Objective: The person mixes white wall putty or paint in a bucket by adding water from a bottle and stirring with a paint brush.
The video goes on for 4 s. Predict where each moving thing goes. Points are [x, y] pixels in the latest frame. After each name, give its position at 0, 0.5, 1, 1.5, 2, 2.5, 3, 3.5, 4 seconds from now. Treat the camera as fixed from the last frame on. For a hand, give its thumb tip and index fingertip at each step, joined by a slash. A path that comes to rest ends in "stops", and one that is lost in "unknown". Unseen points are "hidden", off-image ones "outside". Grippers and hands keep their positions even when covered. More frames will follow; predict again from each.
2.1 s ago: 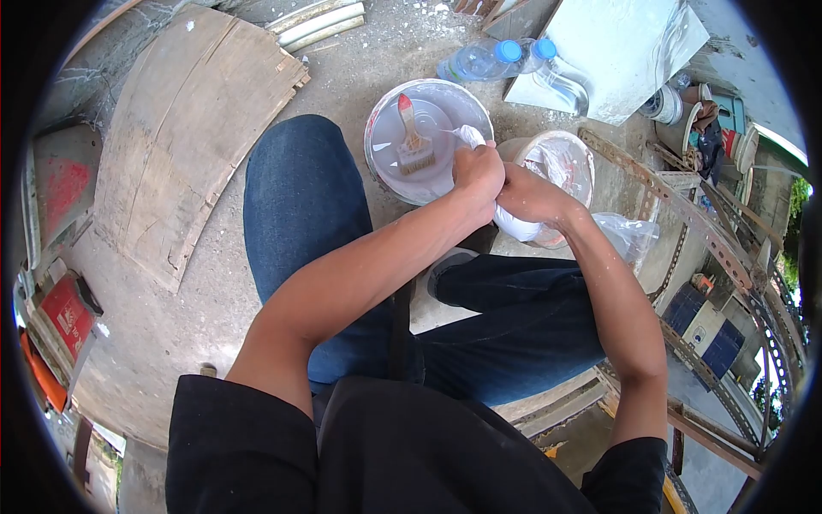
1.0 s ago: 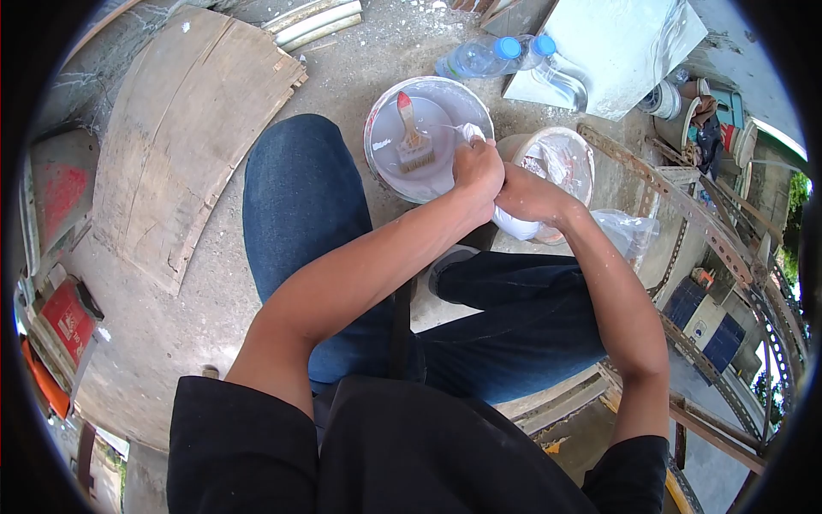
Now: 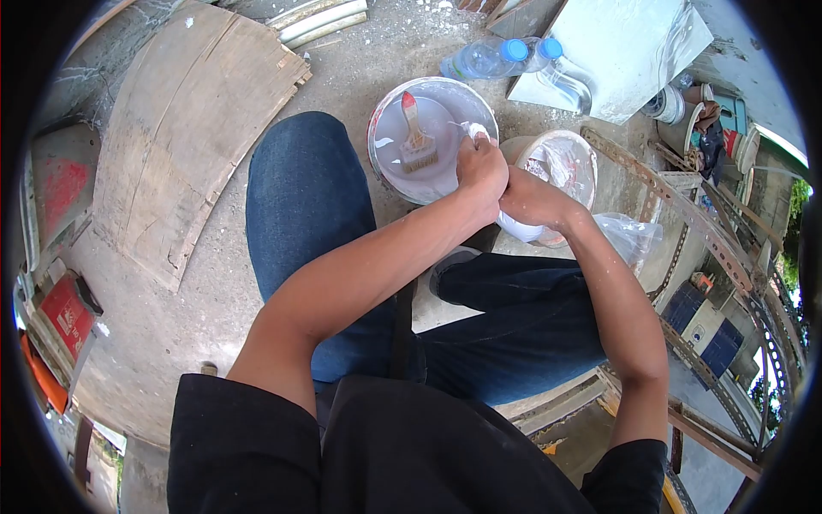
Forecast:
paint-smeared plastic bag: [515, 221] [513, 221] [513, 223] [514, 224] [518, 222] [525, 213] [521, 204] [515, 206] [512, 197]
left hand: [479, 134]/[493, 141] [482, 133]/[492, 139] [479, 130]/[493, 140] [483, 128]/[494, 138] [480, 136]/[495, 149] [493, 153]/[507, 159] [483, 145]/[505, 152] [489, 149]/[506, 154] [490, 146]/[509, 152]
right hand: [487, 196]/[481, 189] [487, 197]/[483, 187] [483, 196]/[483, 192] [485, 197]/[486, 191] [490, 192]/[486, 183] [494, 172]/[489, 168] [500, 165]/[490, 163] [494, 167]/[487, 161] [513, 166]/[517, 158]

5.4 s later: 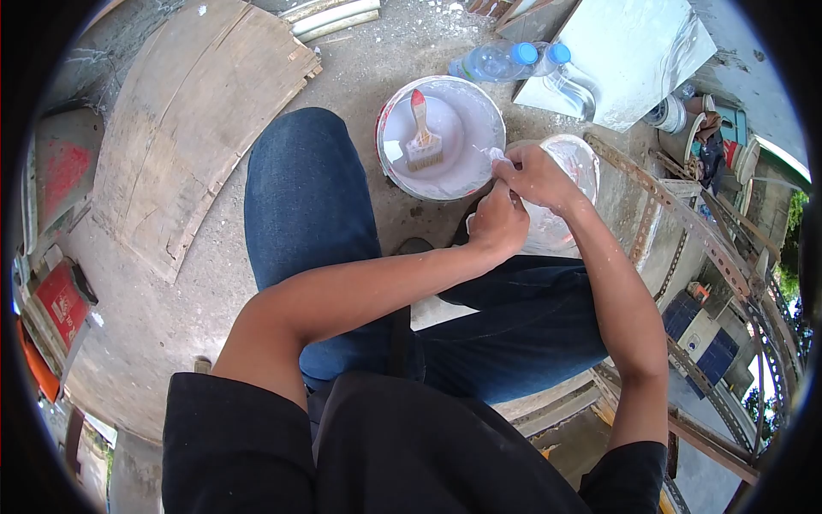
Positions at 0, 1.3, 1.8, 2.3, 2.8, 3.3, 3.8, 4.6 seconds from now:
paint-smeared plastic bag: [519, 200] [513, 186] [504, 181] stops
left hand: [515, 193]/[509, 188] [511, 195]/[509, 192] [506, 185]/[501, 179] [505, 172]/[507, 178] [499, 171]/[503, 169] [502, 180]/[503, 185] [505, 180]/[508, 188] [509, 188]/[509, 191]
right hand: [496, 163]/[507, 181] [495, 145]/[496, 165] [500, 174]/[515, 182] [506, 148]/[513, 168] [496, 163]/[497, 171] [491, 153]/[491, 163] [497, 146]/[498, 160] [498, 142]/[498, 152]

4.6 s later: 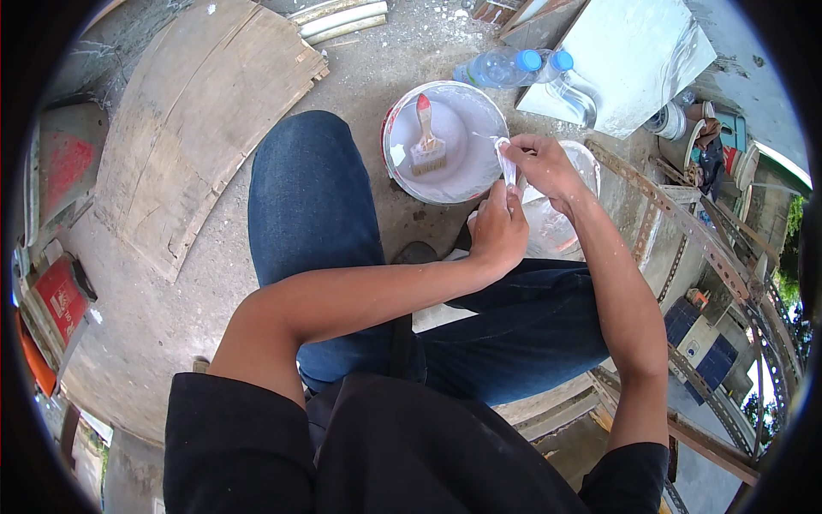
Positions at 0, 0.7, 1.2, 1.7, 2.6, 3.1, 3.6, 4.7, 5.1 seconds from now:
paint-smeared plastic bag: [511, 181] [511, 180] [507, 183] [513, 181] [510, 177] [514, 178] [533, 180] [602, 189] [616, 182]
left hand: [512, 192]/[512, 195] [512, 194]/[513, 196] [509, 191]/[506, 189] [515, 198]/[512, 196] [512, 191]/[515, 195] [515, 191]/[521, 201] [529, 194]/[531, 192] [570, 254]/[561, 239] [561, 313]/[555, 302]
right hand: [503, 147]/[502, 157] [505, 150]/[510, 165] [504, 169]/[513, 182] [504, 149]/[512, 163] [505, 145]/[511, 148] [507, 145]/[514, 154] [520, 152]/[527, 170] [620, 179]/[611, 192] [628, 177]/[620, 192]

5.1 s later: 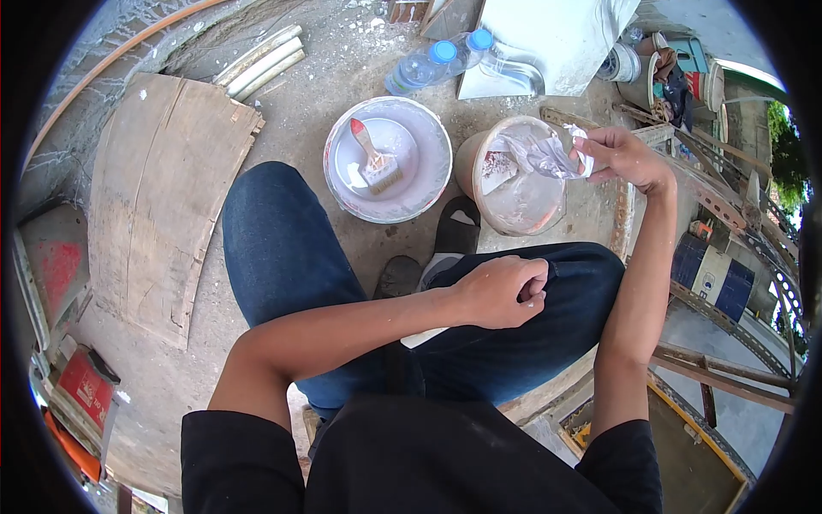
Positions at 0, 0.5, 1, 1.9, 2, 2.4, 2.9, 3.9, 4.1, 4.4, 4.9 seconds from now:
paint-smeared plastic bag: [550, 155] [517, 162] [508, 162] stops
paint brush with red-tipped handle: [375, 159] [375, 159] [375, 159] [375, 159] [375, 159] [370, 160] [397, 159] [385, 191] [401, 150] [402, 170] [412, 141]
white mixing bucket with red sides: [388, 159] [388, 159] [388, 159] [388, 159] [388, 159] [388, 159] [385, 162] [405, 161] stops
left hand: [539, 300]/[529, 291] [520, 289]/[514, 281] [469, 280]/[473, 269] [338, 90]/[335, 78] [337, 90]/[330, 81] [342, 121]/[342, 109] [350, 127]/[353, 109] [385, 116]/[390, 104] [388, 119]/[395, 105] [391, 123]/[394, 107] [394, 125]/[398, 108]
right hand: [577, 139]/[574, 157] [529, 155]/[528, 157] [536, 160]/[531, 150] [524, 116]/[525, 110] [491, 123]/[488, 114] [353, 145]/[369, 132] [424, 167]/[422, 158] [399, 198]/[398, 192] [417, 164]/[417, 157] [407, 186]/[413, 177] [421, 156]/[420, 151]

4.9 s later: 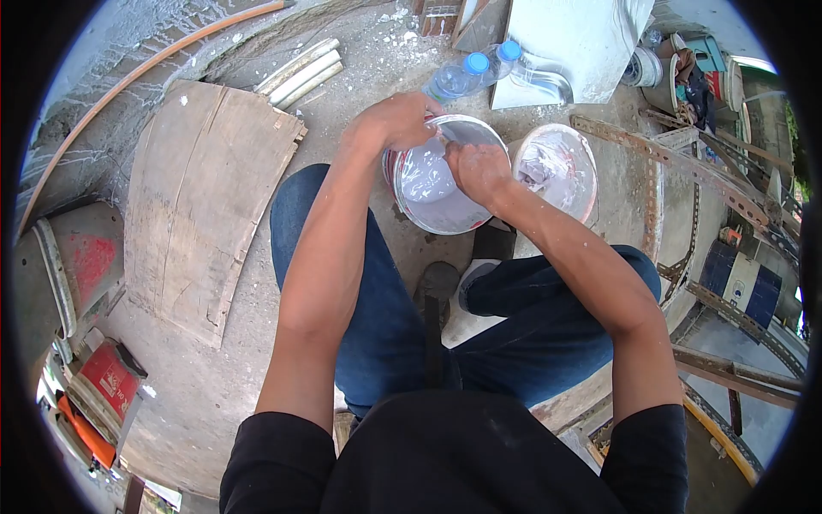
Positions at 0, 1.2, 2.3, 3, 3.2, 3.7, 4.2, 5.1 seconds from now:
paint brush with red-tipped handle: [450, 149] [427, 181] [439, 151] [422, 181] [444, 144] [427, 187] [449, 171] [436, 180]
right hand: [460, 163]/[458, 158] [439, 189]/[439, 185] [440, 159]/[447, 154] [424, 186]/[433, 180] [448, 154]/[454, 150] [432, 195]/[437, 187] [451, 184]/[455, 178] [439, 194]/[439, 189]

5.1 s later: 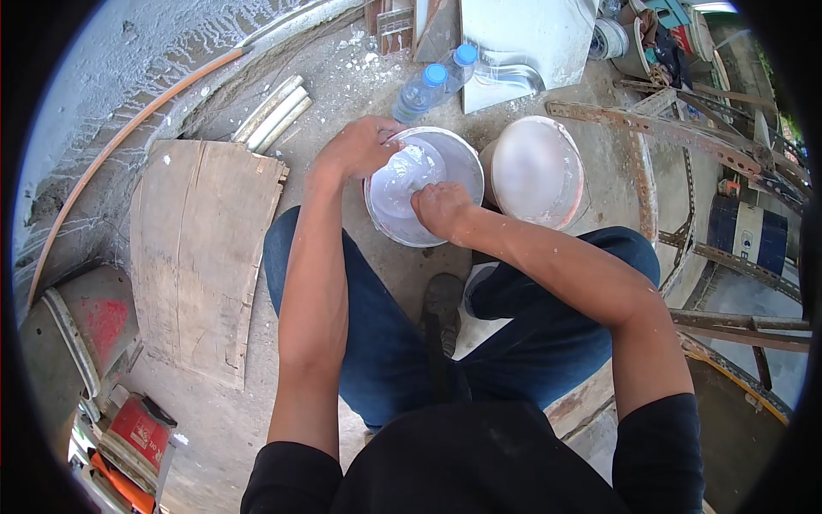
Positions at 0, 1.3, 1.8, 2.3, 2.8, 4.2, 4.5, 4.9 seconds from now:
paint brush with red-tipped handle: [419, 197] [420, 166] [405, 185] [420, 202] [433, 179] [421, 200] [421, 157] [413, 199]
right hand: [424, 211]/[424, 205] [427, 182]/[428, 173] [412, 193]/[413, 187] [423, 214]/[424, 209] [437, 193]/[439, 186] [422, 210]/[426, 201] [425, 166]/[429, 161] [411, 207]/[420, 199]

